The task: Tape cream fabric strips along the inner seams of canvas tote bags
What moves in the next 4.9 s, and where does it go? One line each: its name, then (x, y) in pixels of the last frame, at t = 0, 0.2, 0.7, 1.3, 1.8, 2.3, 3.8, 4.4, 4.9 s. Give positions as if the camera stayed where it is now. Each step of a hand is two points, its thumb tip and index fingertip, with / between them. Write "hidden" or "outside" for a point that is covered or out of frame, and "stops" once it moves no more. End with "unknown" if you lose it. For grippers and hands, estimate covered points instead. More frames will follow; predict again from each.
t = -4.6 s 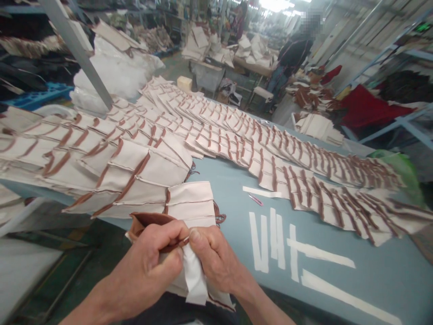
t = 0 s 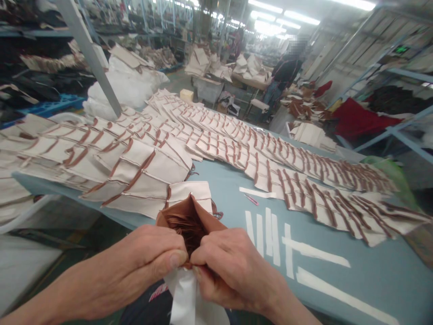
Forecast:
cream canvas tote bag with brown lining: (192, 262) (193, 265) (194, 268) (201, 261) (192, 258) (214, 253) (204, 269) (196, 257) (197, 253)
left hand: (177, 248)/(163, 275) (189, 262)/(172, 287) (188, 260)/(166, 279) (199, 274)/(183, 309) (187, 303)/(169, 271) (187, 249)/(195, 261) (184, 245)/(185, 258) (178, 235)/(179, 252) (185, 231)/(188, 240)
right hand: (201, 261)/(197, 280) (204, 265)/(202, 282) (199, 259)/(202, 276) (216, 272)/(212, 281) (197, 275)/(221, 289) (240, 212)/(237, 224) (206, 252)/(204, 259) (199, 241)/(199, 249) (198, 238)/(207, 243)

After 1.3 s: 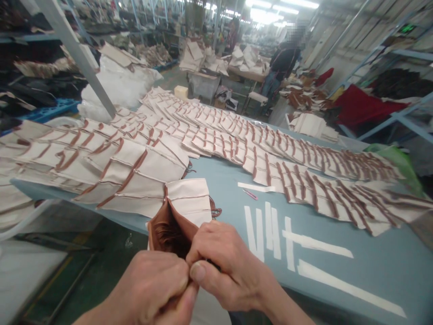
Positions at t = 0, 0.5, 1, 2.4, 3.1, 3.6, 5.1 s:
cream canvas tote bag with brown lining: (186, 262) (175, 260) (202, 253) (189, 270) (181, 258) (183, 254) (182, 222)
left hand: (186, 275)/(168, 312) (162, 308)/(155, 273) (174, 250)/(183, 261) (170, 246)/(171, 259) (163, 237)/(164, 253) (171, 232)/(176, 241) (168, 206)/(168, 219)
right hand: (194, 274)/(197, 282) (175, 278)/(205, 291) (229, 209)/(227, 221) (190, 252)/(188, 259) (184, 242)/(184, 249) (185, 238)/(193, 243) (185, 211)/(182, 214)

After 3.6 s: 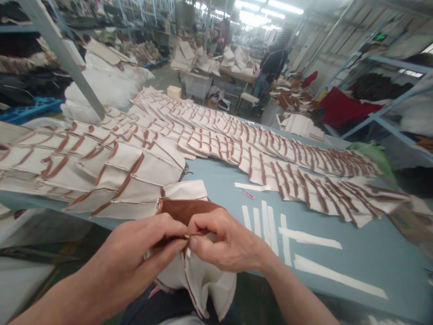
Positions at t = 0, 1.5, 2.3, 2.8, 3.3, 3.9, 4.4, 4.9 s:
cream canvas tote bag with brown lining: (193, 260) (189, 227) (196, 212) (189, 220) (184, 225) (179, 228) (178, 219) (181, 225)
left hand: (179, 238)/(183, 247) (174, 212)/(174, 225) (175, 210)/(195, 213) (166, 217)/(189, 210) unknown
right hand: (193, 244)/(203, 249) (191, 215)/(188, 219) (192, 214)/(197, 214) (189, 202)/(195, 218) (187, 216)/(194, 227) (183, 221)/(189, 231) (175, 216)/(192, 224) (214, 192)/(223, 209)

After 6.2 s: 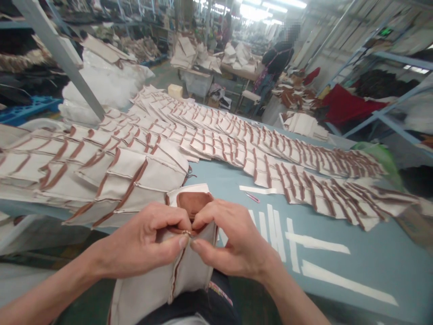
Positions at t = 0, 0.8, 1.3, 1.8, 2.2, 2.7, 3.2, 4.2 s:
cream canvas tote bag with brown lining: (173, 262) (176, 268) (181, 292) (191, 292) (196, 294) (188, 296) (190, 306) (182, 320)
left hand: (181, 234)/(172, 250) (176, 232)/(165, 254) (186, 261)/(182, 277) unknown
right hand: (195, 236)/(197, 234) (192, 245)/(188, 255) (190, 267)/(200, 269) (200, 262)/(207, 270) (204, 266)/(210, 275) (195, 273)/(200, 283) (195, 285)/(198, 294) (191, 288)/(212, 296)

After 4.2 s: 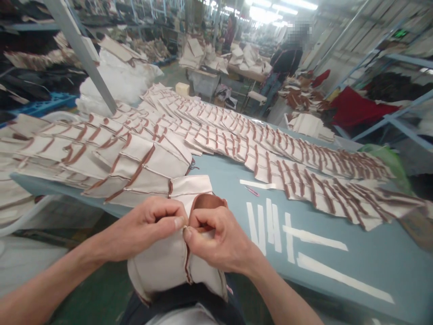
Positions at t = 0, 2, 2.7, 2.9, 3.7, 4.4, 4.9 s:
cream canvas tote bag with brown lining: (179, 255) (188, 223) (196, 246) (198, 250) (208, 239) (200, 232) (199, 240)
left hand: (185, 220)/(165, 235) (174, 220)/(193, 228) (185, 230)/(195, 239) (188, 228)/(196, 237) (182, 200)/(174, 232) (189, 209)/(184, 218) (184, 205)/(167, 213)
right hand: (187, 234)/(204, 242) (199, 227)/(198, 235) (207, 234)/(211, 246) (213, 222)/(210, 241) (236, 217)/(239, 233) (232, 212)/(239, 225) (235, 256)/(243, 256)

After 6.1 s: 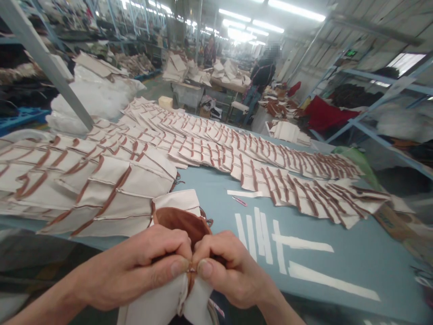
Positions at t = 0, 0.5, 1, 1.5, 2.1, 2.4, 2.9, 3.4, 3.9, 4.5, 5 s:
cream canvas tote bag with brown lining: (176, 275) (182, 261) (184, 242) (175, 232) (166, 233) (166, 238) (166, 242) (168, 254) (180, 255) (172, 253) (185, 250)
left hand: (188, 267)/(168, 282) (185, 246)/(177, 264) (164, 218)/(154, 225) (178, 212)/(172, 220) (170, 218)/(161, 230) (177, 211)/(162, 228) (174, 229)/(158, 246) (178, 246)/(160, 259) (188, 240)/(165, 259) (183, 230)/(182, 251) (189, 239)/(196, 253)
right hand: (192, 275)/(202, 282) (182, 259)/(209, 263) (214, 224)/(222, 237) (204, 194)/(202, 202) (163, 227)/(188, 221) (168, 226)/(192, 221) (166, 238)/(190, 243) (170, 251)/(190, 255) (180, 248)/(200, 254) (189, 237)/(191, 243) (203, 241)/(201, 251)

